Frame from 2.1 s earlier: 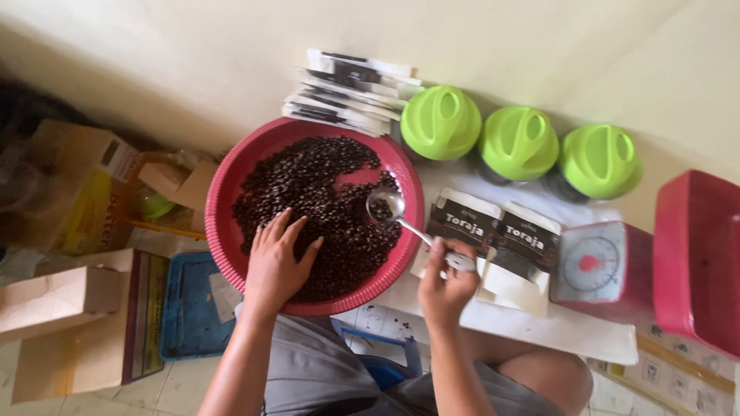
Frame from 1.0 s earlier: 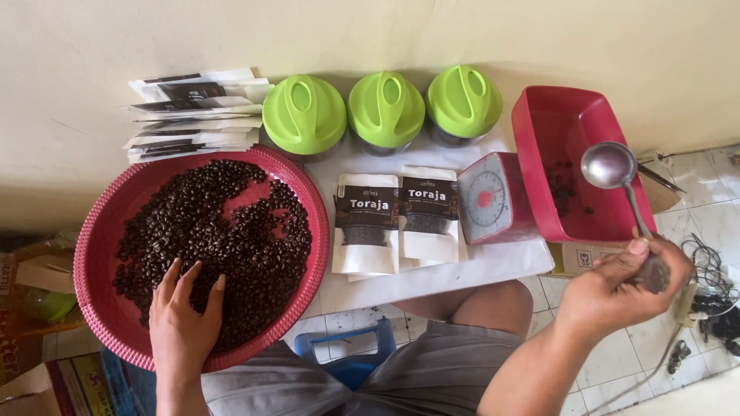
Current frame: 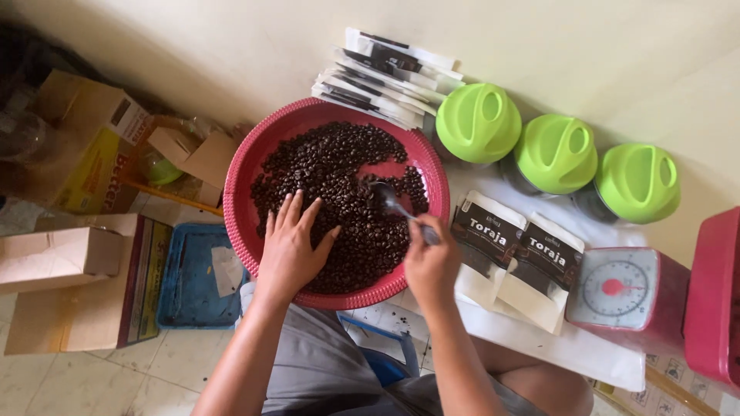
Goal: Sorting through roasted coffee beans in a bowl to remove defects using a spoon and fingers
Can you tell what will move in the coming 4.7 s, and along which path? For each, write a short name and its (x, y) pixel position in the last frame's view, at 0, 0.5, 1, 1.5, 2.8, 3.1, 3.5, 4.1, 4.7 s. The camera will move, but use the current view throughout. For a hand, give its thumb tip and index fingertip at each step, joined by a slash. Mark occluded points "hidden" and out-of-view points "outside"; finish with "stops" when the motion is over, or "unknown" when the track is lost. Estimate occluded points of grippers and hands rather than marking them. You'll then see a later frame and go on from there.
metal spoon: (400, 208) (371, 209) (376, 198) stops
right hand: (414, 222)/(412, 222) (372, 216)/(379, 214) (387, 211)/(392, 211) (388, 210)/(393, 212) (392, 209)/(397, 212) (388, 212)/(393, 214) (392, 209)/(395, 212) stops

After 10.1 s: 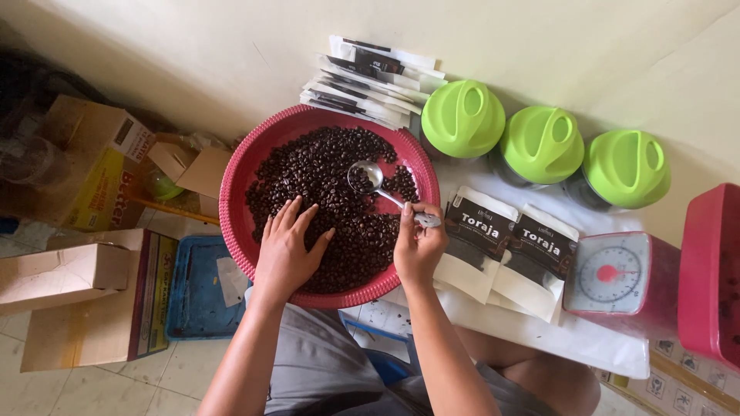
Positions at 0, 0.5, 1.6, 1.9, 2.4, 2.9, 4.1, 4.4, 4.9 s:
metal spoon: (388, 196) (460, 230) outside outside (445, 232) (373, 219) (363, 204) stops
right hand: (406, 209)/(407, 211) (487, 249)/(494, 249) outside outside (461, 259)/(465, 258) (383, 229)/(384, 230) (380, 207)/(384, 210) stops

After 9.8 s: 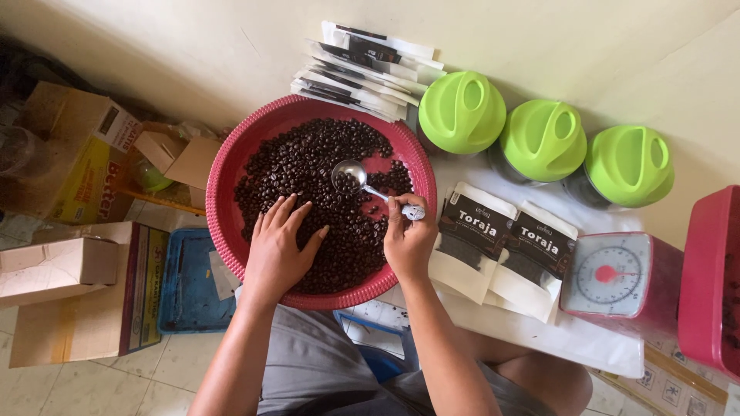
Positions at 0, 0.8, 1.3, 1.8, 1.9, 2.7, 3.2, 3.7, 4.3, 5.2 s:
metal spoon: (375, 192) (381, 191) (397, 201) (569, 254) (624, 271) outside (482, 220) (383, 218) (359, 203) (364, 196)
right hand: (391, 200)/(394, 206) (403, 197)/(405, 202) (421, 211)/(420, 212) (609, 286)/(609, 288) (671, 313)/(674, 317) outside (500, 259)/(493, 251) (398, 224)/(396, 225) (371, 207)/(373, 207) (388, 206)/(389, 207)

